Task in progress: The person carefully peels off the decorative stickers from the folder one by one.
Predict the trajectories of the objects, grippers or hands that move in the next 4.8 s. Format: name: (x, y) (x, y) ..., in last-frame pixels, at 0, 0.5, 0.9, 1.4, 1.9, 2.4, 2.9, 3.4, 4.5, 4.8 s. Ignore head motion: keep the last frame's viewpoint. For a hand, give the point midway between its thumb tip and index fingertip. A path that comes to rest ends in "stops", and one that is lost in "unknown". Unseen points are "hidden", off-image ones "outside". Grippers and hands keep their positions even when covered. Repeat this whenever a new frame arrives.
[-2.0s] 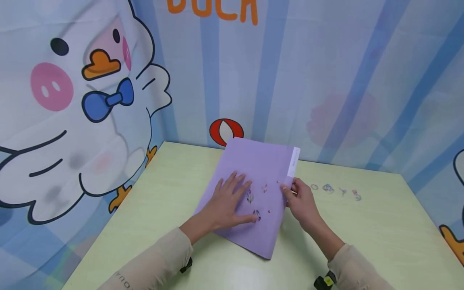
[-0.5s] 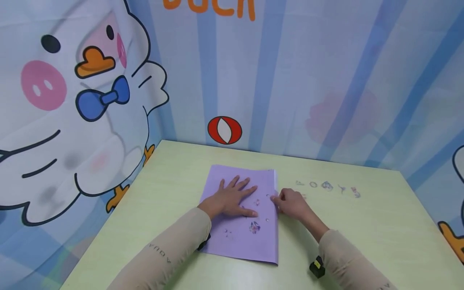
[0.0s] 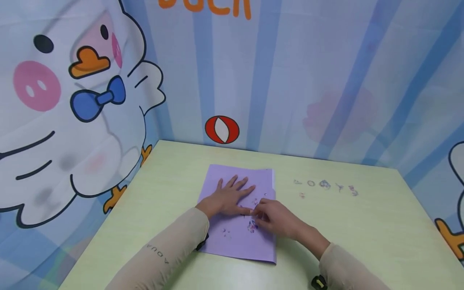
purple flower bouquet sticker: (252, 226) (251, 226) (250, 226) (251, 226) (251, 221) (259, 219) (289, 191) (304, 188) (315, 193) (314, 194)
right hand: (252, 212) (250, 218) (250, 218) (251, 216) (254, 212) (263, 209) (290, 186) (303, 183) (312, 189) (312, 189)

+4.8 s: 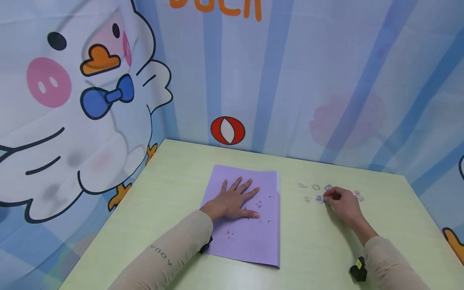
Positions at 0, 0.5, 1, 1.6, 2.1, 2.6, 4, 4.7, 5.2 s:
right hand: (317, 193) (318, 193) (317, 192) (299, 187) (268, 192) (259, 198) stops

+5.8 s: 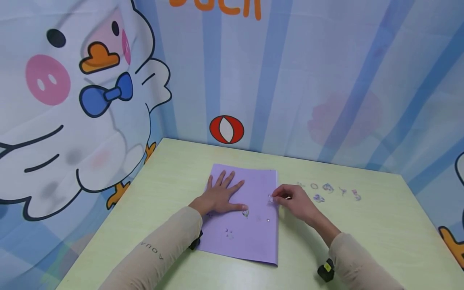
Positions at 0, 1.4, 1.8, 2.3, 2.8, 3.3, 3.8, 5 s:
small pink flower sticker: (270, 200) (324, 194) (334, 197) (333, 199) stops
right hand: (270, 194) (317, 187) (328, 191) (327, 193) (327, 193) (326, 192) (325, 191) (281, 181)

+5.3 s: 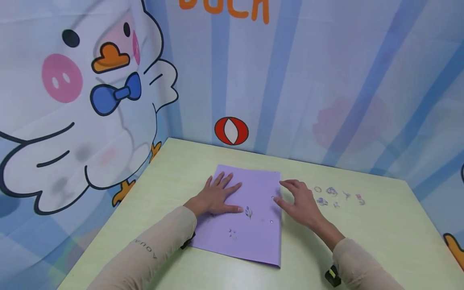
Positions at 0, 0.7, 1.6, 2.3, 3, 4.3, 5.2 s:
right hand: (273, 187) (253, 201) (247, 205) (247, 205) (247, 206) (247, 204) (248, 200)

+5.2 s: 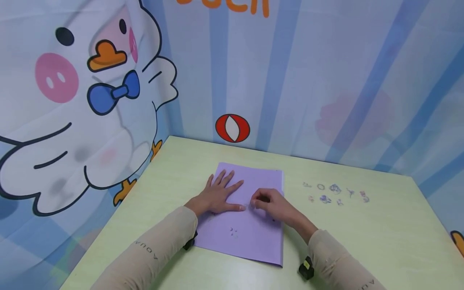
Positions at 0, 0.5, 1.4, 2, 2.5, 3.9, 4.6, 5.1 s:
white flower sticker with green leaves: (252, 205) (249, 206) (288, 187) (308, 186) (330, 188) (352, 205) stops
right hand: (249, 199) (251, 199) (287, 184) (306, 182) (326, 184) (347, 199) stops

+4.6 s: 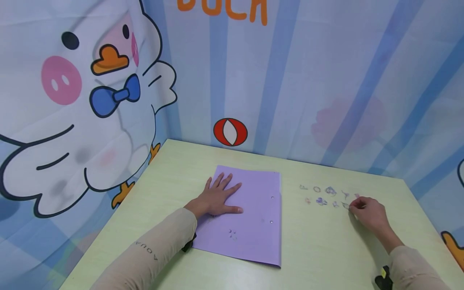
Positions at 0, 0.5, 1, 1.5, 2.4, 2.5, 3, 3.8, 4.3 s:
right hand: (342, 203) (342, 201) (319, 193) (283, 189) (250, 191) (246, 190) (230, 196) (226, 204) (226, 204)

